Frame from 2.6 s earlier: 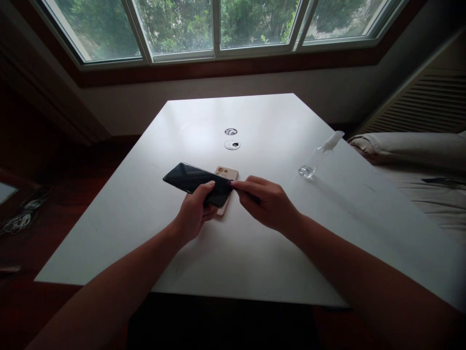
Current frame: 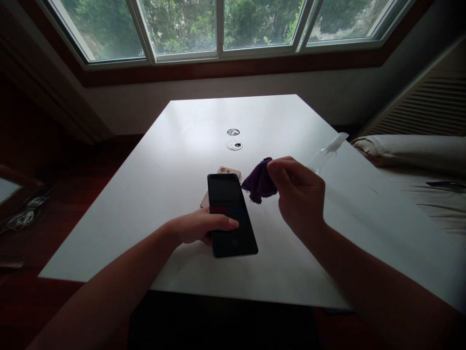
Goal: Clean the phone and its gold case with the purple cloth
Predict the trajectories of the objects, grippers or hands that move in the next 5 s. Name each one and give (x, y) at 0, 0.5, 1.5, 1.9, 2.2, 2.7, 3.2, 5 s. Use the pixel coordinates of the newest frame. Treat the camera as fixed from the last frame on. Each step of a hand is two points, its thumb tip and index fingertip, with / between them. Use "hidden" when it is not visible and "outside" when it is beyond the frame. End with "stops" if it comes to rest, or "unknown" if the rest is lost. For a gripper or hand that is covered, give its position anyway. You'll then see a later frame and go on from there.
cream smartphone with black screen: (231, 214) (230, 213) (233, 221) (230, 214) (216, 192) (221, 195) (237, 223) (228, 199)
purple cloth: (260, 181) (269, 191) (231, 193) (224, 191) (224, 190) (229, 198) (229, 189) (230, 188)
left hand: (237, 224)/(233, 226) (238, 224)/(233, 228) (239, 232)/(234, 234) (235, 220)/(233, 220) (216, 178)/(233, 187) (223, 182)/(232, 194) (239, 221)/(224, 250) (238, 212)/(240, 197)
right hand: (271, 168)/(266, 171) (287, 174)/(282, 180) (243, 234)/(226, 199) (244, 247)/(220, 197) (240, 256)/(220, 194) (241, 205)/(223, 199) (244, 194)/(227, 186) (260, 194)/(279, 154)

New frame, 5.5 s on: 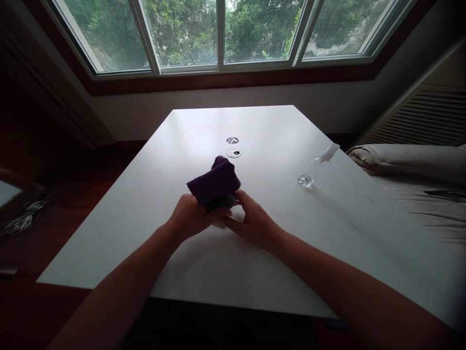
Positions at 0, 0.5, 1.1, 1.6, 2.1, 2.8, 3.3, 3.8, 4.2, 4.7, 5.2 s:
cream smartphone with black screen: (218, 196) (235, 190) (241, 180) (233, 183) (230, 184) (227, 181) (226, 182) stops
purple cloth: (215, 181) (227, 170) (217, 168) (207, 180) (202, 175) (199, 175) (198, 178) (201, 177) (203, 178) stops
left hand: (227, 210)/(221, 197) (219, 200)/(215, 193) (215, 168)/(212, 166) (210, 175)/(211, 174) (206, 164)/(209, 172) (207, 167)/(206, 167) (202, 165)/(203, 173) (212, 173)/(207, 166) (210, 173)/(205, 170) (207, 169)/(204, 174) (209, 168)/(207, 172)
right hand: (223, 216)/(224, 193) (235, 198)/(237, 195) (247, 191)/(252, 186) (245, 190)/(254, 171) (243, 187)/(255, 164) (232, 200)/(254, 160) (231, 201)/(256, 159) (233, 203)/(256, 161) (234, 203)/(256, 160) (233, 204)/(254, 161) (232, 204)/(248, 169)

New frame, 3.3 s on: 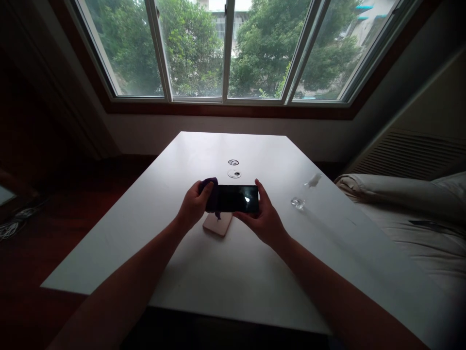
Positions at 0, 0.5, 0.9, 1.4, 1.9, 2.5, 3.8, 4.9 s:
cream smartphone with black screen: (232, 198) (234, 199) (235, 199) (234, 200) (232, 201) (234, 204) (240, 204) (238, 201)
left hand: (214, 183)/(212, 189) (221, 191)/(217, 184) (220, 190)/(215, 187) (218, 187)/(214, 191) (219, 186)/(215, 189) (222, 193)/(220, 194) (218, 185)/(222, 186) (221, 190)/(220, 188)
right hand: (236, 215)/(256, 181) (237, 217)/(256, 183) (238, 217)/(256, 182) (237, 217)/(255, 183) (236, 218)/(250, 189) (238, 222)/(245, 193) (247, 206)/(245, 199) (242, 206)/(239, 211)

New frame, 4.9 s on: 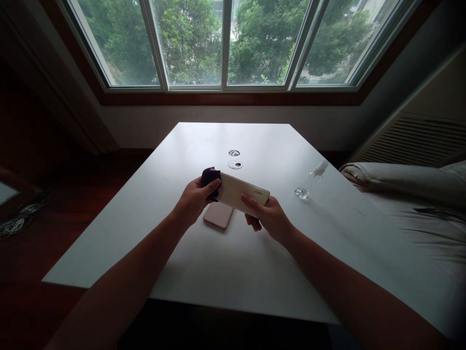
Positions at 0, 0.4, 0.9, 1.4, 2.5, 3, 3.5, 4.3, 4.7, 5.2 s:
cream smartphone with black screen: (239, 193) (246, 190) (247, 186) (241, 187) (234, 185) (244, 179) (249, 177) (255, 174) (250, 174) (242, 172)
purple cloth: (210, 182) (209, 184) (213, 186) (217, 188) (221, 190) (222, 193) (229, 198) (232, 194) (230, 195) (227, 194)
left hand: (221, 181)/(220, 179) (218, 179)/(219, 177) (215, 178)/(223, 179) (215, 177)/(226, 179) (215, 172)/(236, 177) (232, 194)/(234, 190) (237, 198)/(239, 193) (230, 210)/(242, 194) (236, 196)/(239, 195) (234, 193)/(234, 193)
right hand: (244, 197)/(240, 203) (254, 187)/(252, 200) (258, 184)/(253, 193) (254, 186)/(244, 199) (241, 197)/(239, 204) (249, 191)/(246, 197) (252, 189)/(249, 194) (257, 187)/(254, 193) (252, 192)/(249, 195) (246, 197)/(244, 198)

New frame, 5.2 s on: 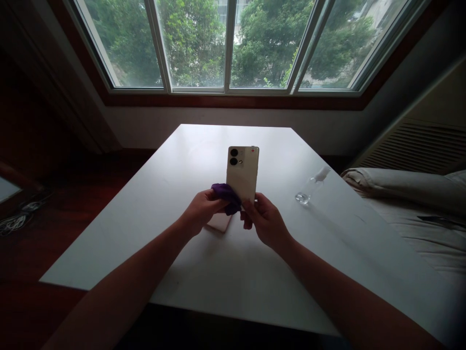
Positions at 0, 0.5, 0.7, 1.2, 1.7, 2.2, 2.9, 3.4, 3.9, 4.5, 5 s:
cream smartphone with black screen: (242, 177) (230, 188) (236, 184) (239, 178) (236, 180) (225, 189) (224, 194) (229, 192) (232, 193) (235, 190) (238, 188)
purple cloth: (226, 198) (215, 185) (224, 191) (225, 201) (224, 195) (212, 183) (202, 179) (197, 177) (199, 179) (202, 182) (191, 175)
left hand: (233, 198)/(234, 197) (221, 188)/(222, 183) (230, 197)/(231, 193) (236, 204)/(238, 201) (230, 197)/(231, 194) (219, 187)/(219, 179) (212, 183)/(206, 169) (205, 177)/(199, 162) (210, 185)/(203, 163) (210, 187)/(202, 162) (196, 179)/(188, 159)
right hand: (245, 202)/(243, 203) (238, 211)/(236, 210) (242, 208)/(240, 208) (245, 203)/(242, 203) (244, 206)/(240, 204) (238, 213)/(235, 213) (237, 215)/(234, 214) (242, 210)/(241, 211) (249, 203)/(249, 199) (255, 197)/(253, 194) (258, 196)/(256, 193)

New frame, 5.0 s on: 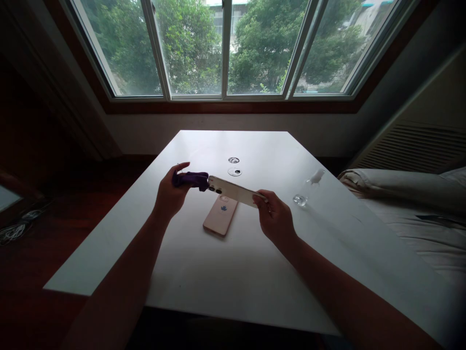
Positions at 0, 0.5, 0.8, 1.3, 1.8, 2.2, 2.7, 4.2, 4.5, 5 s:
cream smartphone with black screen: (236, 192) (235, 198) (233, 202) (233, 200) (234, 201) (234, 201) (232, 203) (235, 202) (234, 206) (232, 205)
purple cloth: (191, 180) (207, 188) (206, 192) (201, 186) (207, 197) (207, 198) (206, 197) (213, 192) (211, 196) (206, 195)
left hand: (196, 184)/(188, 165) (213, 195)/(212, 176) (215, 196)/(216, 183) (208, 188)/(212, 185) (211, 192)/(216, 193) (213, 192)/(221, 197) (209, 189)/(213, 199) (216, 186)/(210, 172) (216, 186)/(224, 192) (201, 183)/(213, 189)
right hand: (256, 198)/(254, 196) (251, 203)/(249, 199) (249, 206)/(247, 202) (252, 204)/(250, 201) (253, 204)/(251, 200) (252, 205)/(250, 201) (249, 205)/(248, 203) (250, 206)/(250, 202) (250, 213)/(248, 207) (245, 214)/(243, 207)

